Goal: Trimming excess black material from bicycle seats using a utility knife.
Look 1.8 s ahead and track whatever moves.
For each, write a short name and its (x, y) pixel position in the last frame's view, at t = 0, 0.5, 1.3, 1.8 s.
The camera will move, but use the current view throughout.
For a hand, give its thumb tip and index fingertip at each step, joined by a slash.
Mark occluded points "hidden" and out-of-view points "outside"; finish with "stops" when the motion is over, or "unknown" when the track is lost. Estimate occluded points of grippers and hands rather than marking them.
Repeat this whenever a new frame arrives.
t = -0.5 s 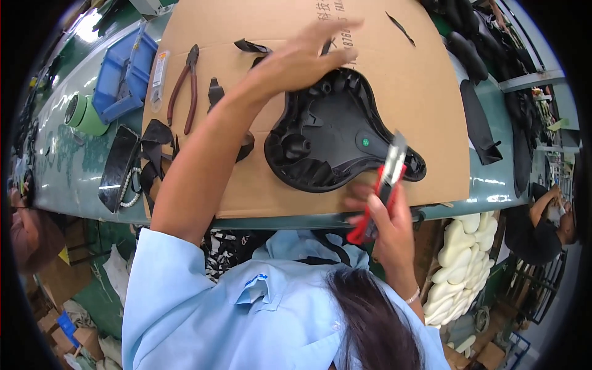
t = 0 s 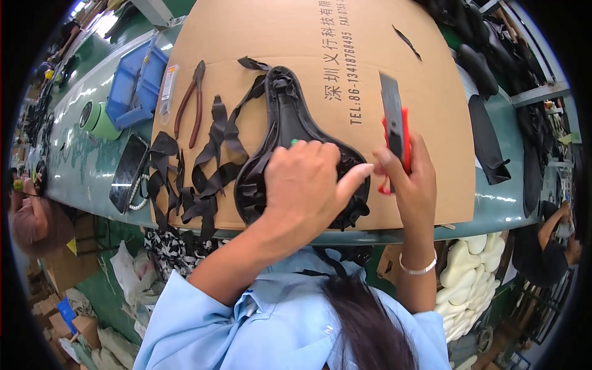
black bicycle seat: (298, 157) (304, 159) (304, 131) (301, 126)
red utility knife: (395, 137) (391, 195) (398, 174) (389, 151)
left hand: (353, 169)/(329, 168) (352, 173)/(343, 185) (375, 142)/(364, 140) (363, 81)/(354, 72)
right hand: (384, 151)/(390, 133) (394, 215)/(386, 178) (400, 191)/(404, 153) (391, 164)/(394, 131)

